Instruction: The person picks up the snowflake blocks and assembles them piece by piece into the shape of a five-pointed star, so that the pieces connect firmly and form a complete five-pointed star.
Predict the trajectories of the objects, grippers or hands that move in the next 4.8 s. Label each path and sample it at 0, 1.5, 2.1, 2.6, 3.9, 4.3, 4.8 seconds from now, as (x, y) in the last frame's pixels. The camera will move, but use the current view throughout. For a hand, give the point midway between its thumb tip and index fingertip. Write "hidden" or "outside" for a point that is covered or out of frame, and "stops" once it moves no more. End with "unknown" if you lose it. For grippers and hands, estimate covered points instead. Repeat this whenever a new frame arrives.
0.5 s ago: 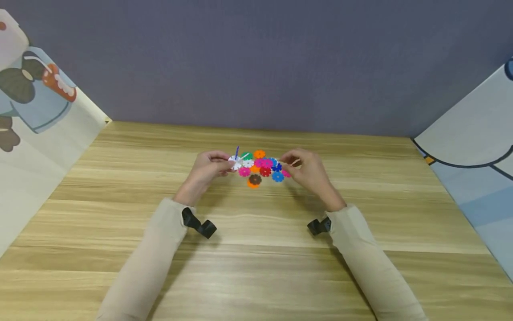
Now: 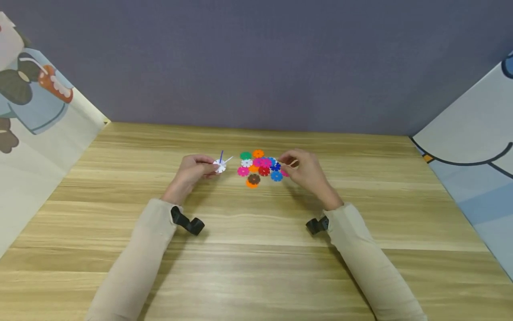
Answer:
white snowflake block: (220, 166) (208, 173) stops
dark blue snowflake block: (221, 156) (209, 164) stops
white snowflake block: (228, 160) (217, 167) stops
left hand: (218, 166) (205, 172) (203, 170) (215, 167) (258, 181) stops
right hand: (282, 164) (279, 175) stops

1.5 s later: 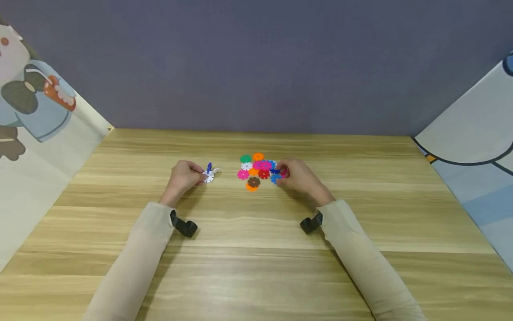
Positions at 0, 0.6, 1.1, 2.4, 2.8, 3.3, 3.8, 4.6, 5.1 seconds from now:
light blue snowflake block: (276, 178) (276, 178) (275, 180) (275, 182) (276, 183) (277, 181) (277, 176) (270, 174) (267, 172)
left hand: (205, 175) (203, 174) (214, 171) (258, 183) (256, 185) (255, 184) (254, 180) (261, 176) (261, 175)

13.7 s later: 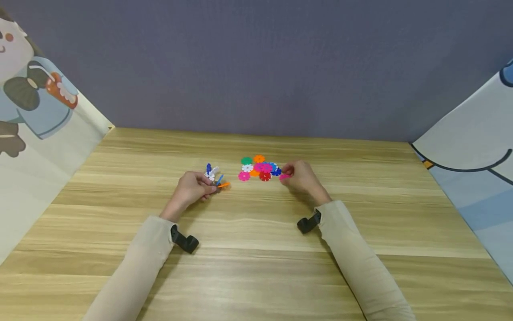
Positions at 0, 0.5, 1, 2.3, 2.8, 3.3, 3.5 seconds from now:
pink snowflake block: (285, 177) (285, 177) (285, 176) (287, 168) (283, 169) (276, 168) (272, 167)
pink snowflake block: (244, 177) (244, 177) (244, 177) (247, 176) (254, 173) (258, 174) (260, 173)
left hand: (214, 190) (212, 187) (228, 178) (243, 178) (254, 176) (257, 175) (260, 174)
right hand: (284, 177) (284, 180) (285, 180) (289, 172) (285, 170) (279, 168) (276, 168)

